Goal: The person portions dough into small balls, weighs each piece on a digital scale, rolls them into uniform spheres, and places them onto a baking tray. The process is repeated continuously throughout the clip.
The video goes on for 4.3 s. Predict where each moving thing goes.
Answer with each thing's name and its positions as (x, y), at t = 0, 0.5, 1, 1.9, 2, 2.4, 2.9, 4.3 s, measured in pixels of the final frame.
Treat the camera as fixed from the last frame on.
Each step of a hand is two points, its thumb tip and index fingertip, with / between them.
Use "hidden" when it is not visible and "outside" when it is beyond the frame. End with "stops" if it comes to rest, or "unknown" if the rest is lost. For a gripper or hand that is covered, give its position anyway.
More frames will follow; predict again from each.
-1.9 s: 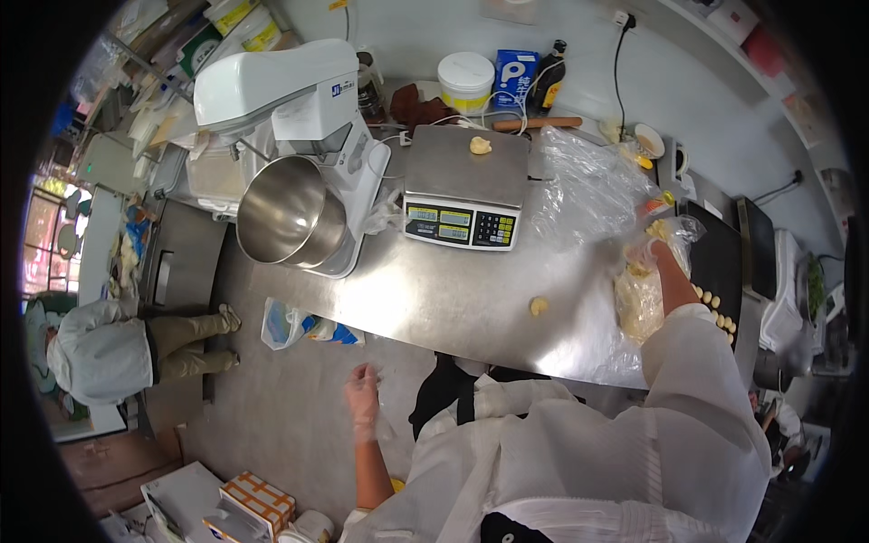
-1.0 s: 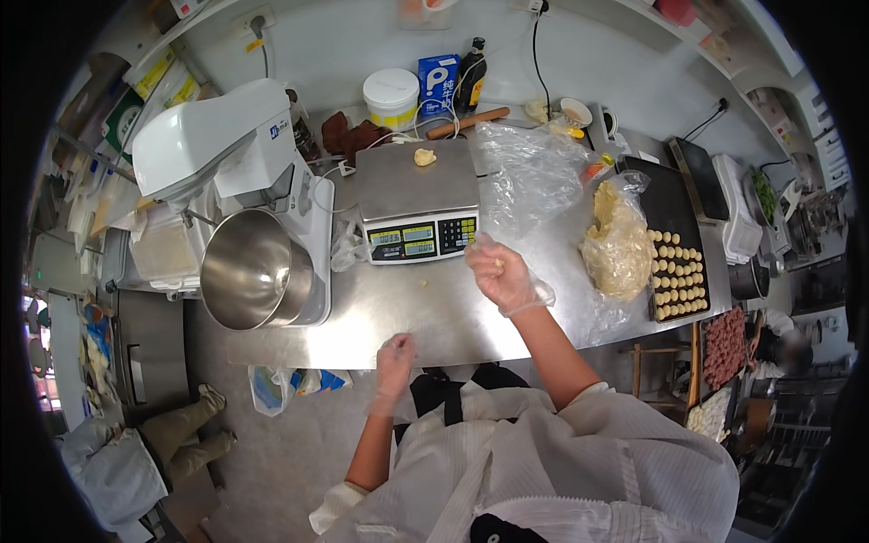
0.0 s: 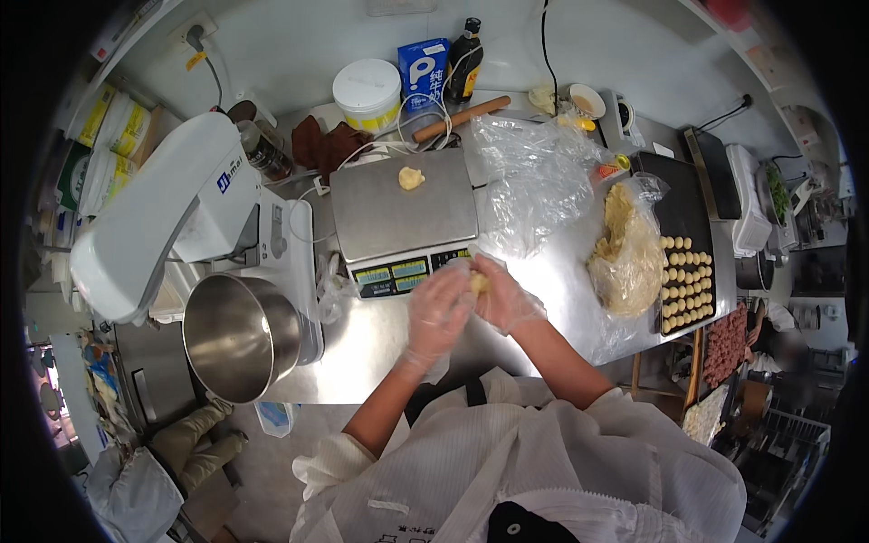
small yellow dough piece: (478, 282) (464, 233) (449, 185) (527, 312) (531, 305) (547, 276) (568, 235) (603, 278)
left hand: (465, 295)/(461, 270) (410, 189)/(410, 164) (414, 191)/(413, 167) (500, 339)/(490, 326) (506, 338)/(497, 328) (500, 354)/(492, 347) (475, 356)/(473, 352) (570, 260)/(560, 241)
right hand: (479, 253)/(457, 262) (417, 184)/(415, 179) (451, 174)/(446, 179) (526, 298)/(523, 295) (552, 275)/(551, 271) (570, 262)/(570, 251) (573, 231)/(572, 234) (615, 247)/(608, 254)

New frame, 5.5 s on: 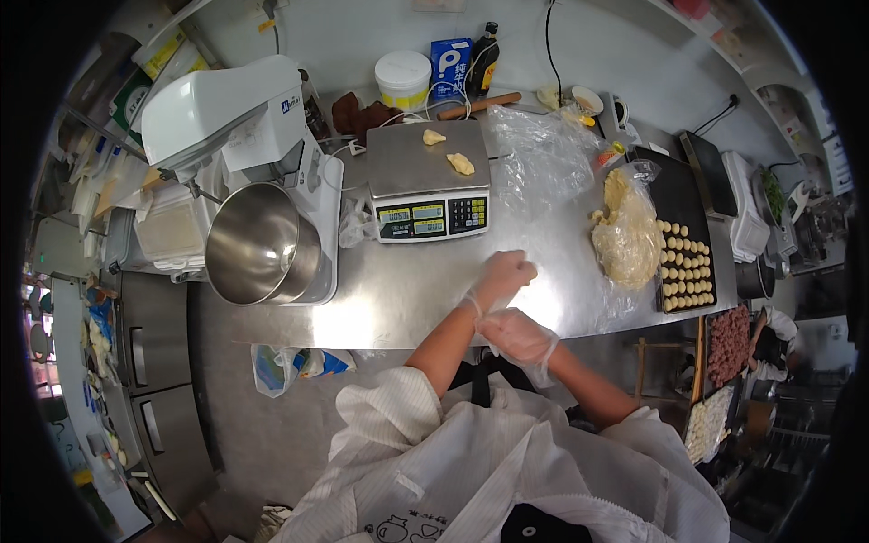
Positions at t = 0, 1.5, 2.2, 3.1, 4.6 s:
left hand: (536, 266)/(523, 272) (453, 176)/(463, 163) (426, 139)/(423, 125) (421, 294)/(414, 279) (423, 288)/(417, 276)
right hand: (479, 329)/(488, 337) (457, 175)/(463, 172) (571, 219)/(579, 221) (504, 280)/(504, 266) (527, 277)/(527, 279)

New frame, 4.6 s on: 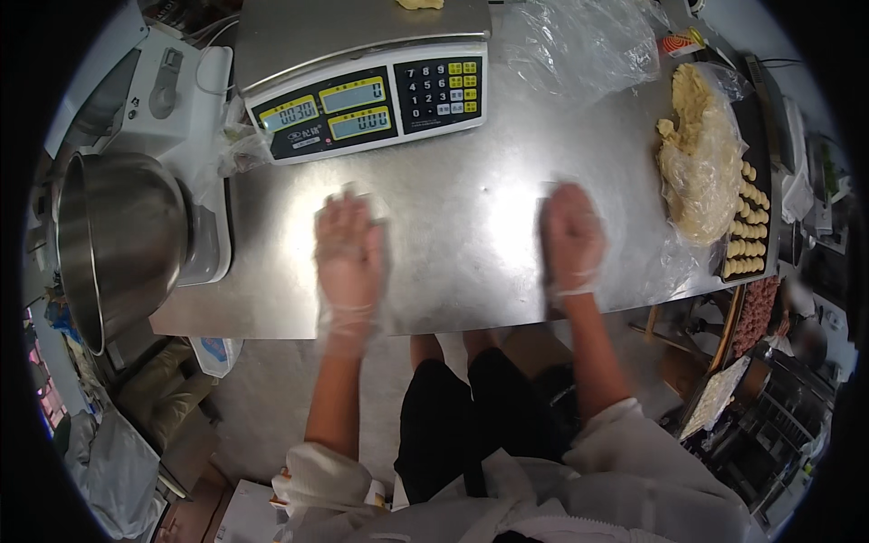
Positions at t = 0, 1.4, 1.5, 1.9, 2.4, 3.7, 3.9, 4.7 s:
small yellow dough piece: hidden (375, 289) hidden hidden hidden (406, 288) hidden hidden
small yellow dough piece: hidden (583, 267) hidden hidden hidden (554, 287) hidden hidden
left hand: (373, 229)/(361, 207) (375, 282)/(357, 250) (422, 229)/(407, 194) (440, 257)/(438, 228) (440, 291)/(432, 257) (407, 292)/(399, 267) (465, 270)/(466, 241) (485, 254)/(480, 222)
right hand: (555, 207)/(555, 210) (589, 246)/(601, 222) (542, 218)/(552, 197) (545, 243)/(541, 237) (531, 269)/(532, 262) (566, 276)/(572, 262) (524, 261)/(527, 246) (520, 246)/(522, 230)

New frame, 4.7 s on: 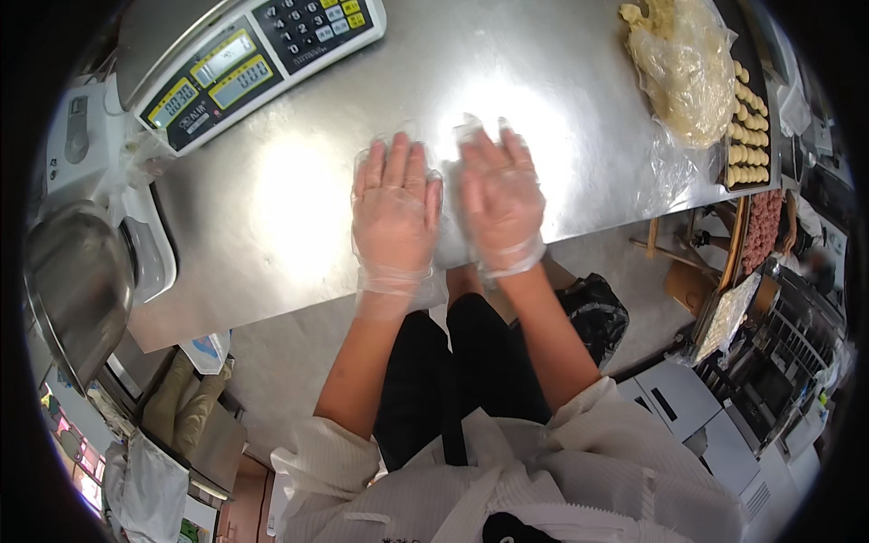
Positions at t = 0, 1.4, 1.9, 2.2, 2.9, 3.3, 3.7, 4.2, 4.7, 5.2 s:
small yellow dough piece: hidden hidden (504, 203) (628, 158) (713, 102) (744, 81) stops
small yellow dough piece: hidden (508, 189) (731, 154) (734, 128) (735, 74) stops
left hand: (428, 186)/(414, 151) (389, 211)/(393, 190) (489, 146)/(521, 174) (664, 107)/(676, 136) (785, 131)/(778, 121) (780, 112)/(781, 69) unknown
right hand: (466, 169)/(467, 150) (538, 190)/(529, 175) (758, 150)/(751, 153) (766, 82)/(762, 82) (769, 110)/(763, 105) (769, 91)/(760, 92) (780, 111)/(747, 111) (758, 58)/(755, 80) outside outside

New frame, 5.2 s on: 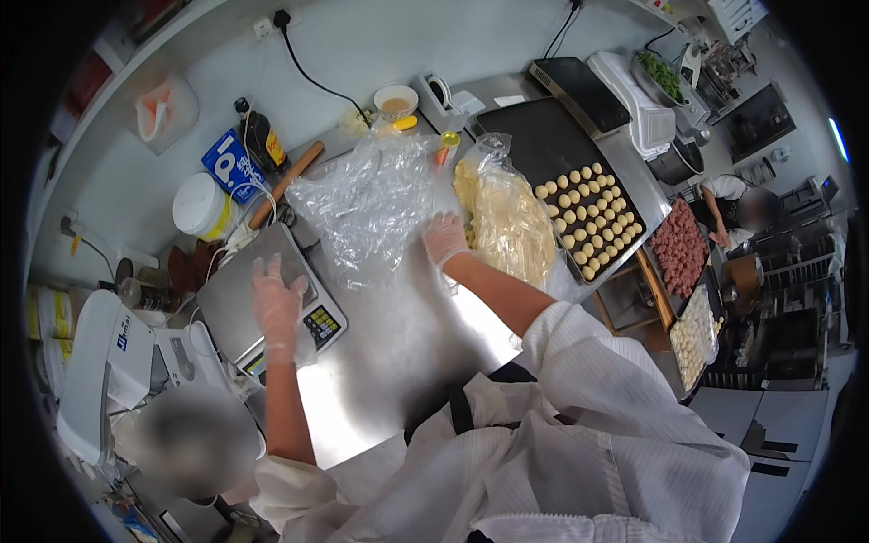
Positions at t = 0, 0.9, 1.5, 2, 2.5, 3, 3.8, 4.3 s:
small yellow dough piece: (280, 308) (285, 337) (369, 395) (353, 388) (340, 381) hidden hidden (357, 386)
small yellow dough piece: hidden hidden (434, 264) (242, 298) stops
left hand: (300, 278)/(282, 261) (268, 323)/(273, 320) (359, 371)/(364, 381) (321, 403)/(337, 409) (376, 367)/(367, 354) (356, 391)/(350, 382) (381, 375)/(367, 360) (397, 408)/(385, 398)
right hand: (433, 237)/(431, 225) (439, 199)/(437, 199) (434, 245)/(423, 253) (342, 249)/(345, 232) (486, 345)/(484, 347) (483, 339)/(483, 342) (452, 283)/(453, 281) (469, 243)/(466, 231)

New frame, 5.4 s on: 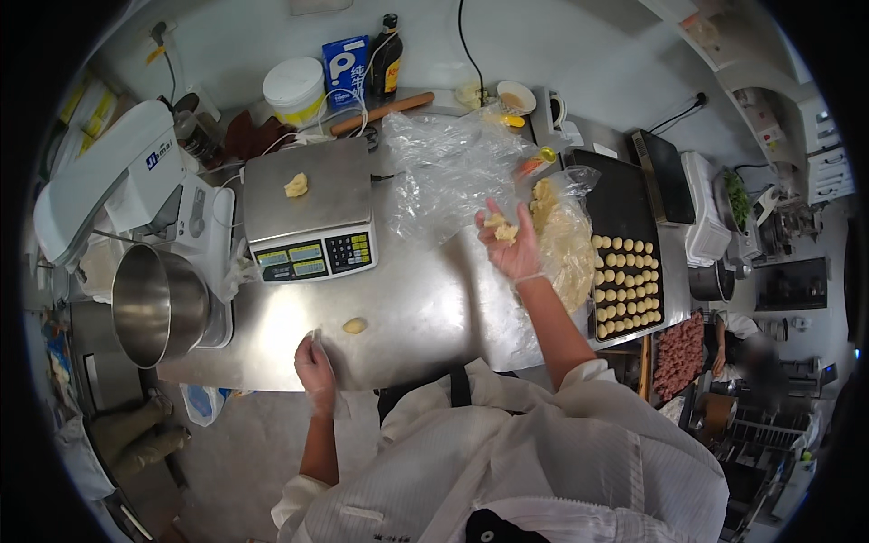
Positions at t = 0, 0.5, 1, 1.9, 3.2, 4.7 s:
small yellow dough piece: (502, 228) (377, 278) (416, 229) (350, 172) (345, 179) hidden
left hand: (316, 345)/(313, 335) (326, 268)/(371, 245) (322, 264)/(397, 251) (288, 294)/(318, 251) (334, 383)/(327, 385) (347, 271)/(350, 277)
right hand: (519, 204)/(491, 204) (375, 283)/(359, 266) (419, 188)/(393, 219) (340, 150)/(348, 141) (346, 280)/(351, 261) (489, 215)/(490, 212)

